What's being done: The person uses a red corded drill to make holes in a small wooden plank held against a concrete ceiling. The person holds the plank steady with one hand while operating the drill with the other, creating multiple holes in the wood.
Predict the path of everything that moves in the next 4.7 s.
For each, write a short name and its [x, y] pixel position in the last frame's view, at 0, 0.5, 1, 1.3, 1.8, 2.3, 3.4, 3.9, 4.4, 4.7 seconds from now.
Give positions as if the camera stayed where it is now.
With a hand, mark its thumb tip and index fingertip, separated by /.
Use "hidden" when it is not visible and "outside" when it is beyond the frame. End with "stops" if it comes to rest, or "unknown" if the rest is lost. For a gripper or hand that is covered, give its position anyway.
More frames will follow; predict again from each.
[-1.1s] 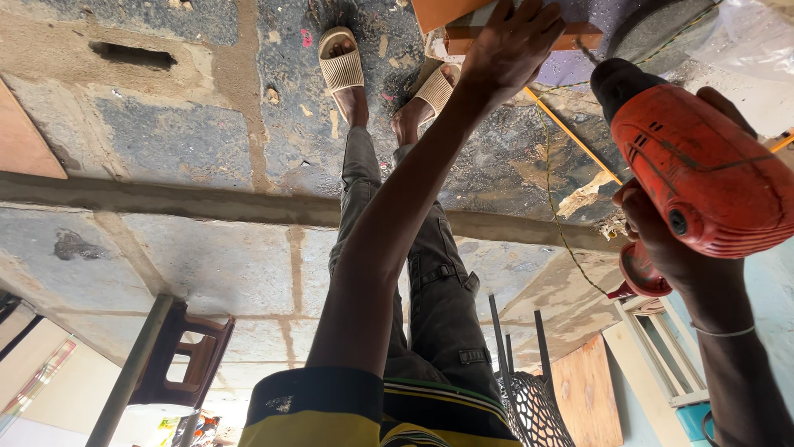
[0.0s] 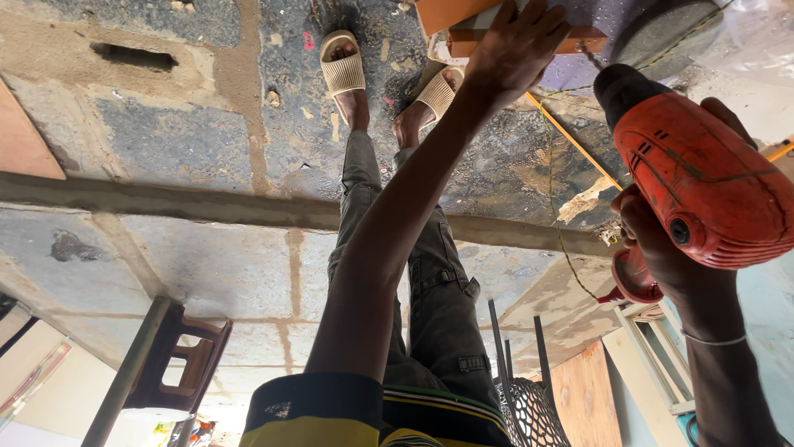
red corded drill: [697, 171] [704, 174] [696, 177] [696, 173] [696, 173] [698, 170] [678, 168] [693, 165] stops
right hand: [632, 215]/[678, 156] [625, 205]/[641, 181] [625, 212]/[633, 195] [626, 212]/[636, 185] [621, 209]/[625, 191] [626, 209]/[631, 188] [621, 203]/[672, 139] [627, 203]/[630, 180] [623, 198]/[625, 202] [619, 196]/[622, 191]

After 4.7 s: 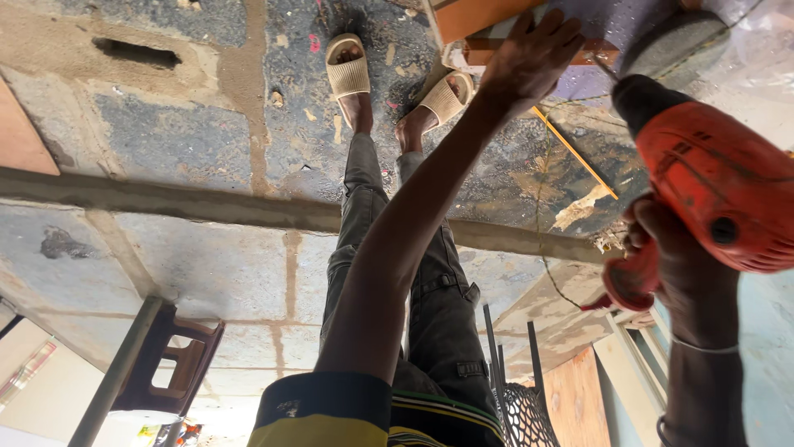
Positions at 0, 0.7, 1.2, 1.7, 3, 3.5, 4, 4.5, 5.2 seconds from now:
red corded drill: [715, 178] [701, 191] [701, 183] [709, 179] [730, 167] [728, 168] [702, 154] [743, 200] [721, 224]
short orange-brown wooden plank: [541, 52] [545, 58] [548, 48] [545, 51] [543, 49] [545, 48] [549, 59] [547, 45] [517, 99]
left hand: [567, 48]/[576, 35] [562, 51]/[579, 31] [566, 52]/[579, 32] [571, 44]/[579, 33] [567, 48]/[578, 36] [565, 49]/[576, 35] [562, 48]/[588, 33] [566, 44]/[579, 28] [532, 48]/[534, 103]
right hand: [639, 208]/[642, 202] [626, 209]/[631, 182] [625, 216]/[626, 191] [640, 212]/[645, 184] [659, 193]/[668, 178] [656, 200]/[667, 189] [638, 181]/[648, 153] [691, 236]/[699, 198] [651, 244]/[684, 208]

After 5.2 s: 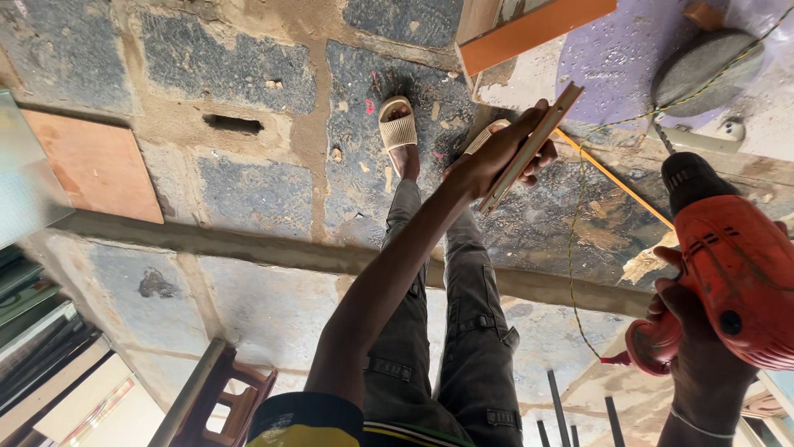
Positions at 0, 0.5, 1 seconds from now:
red corded drill: [734, 267] [642, 239] [581, 135]
short orange-brown wooden plank: [531, 148] [503, 101] [485, 81]
long orange-brown wooden plank: [538, 27] [538, 27] [533, 53]
left hand: [540, 104]/[549, 151] [515, 101]/[517, 54] [523, 100]/[505, 60]
right hand: [662, 286]/[696, 250] [630, 254]/[697, 213] [580, 160]/[617, 106]

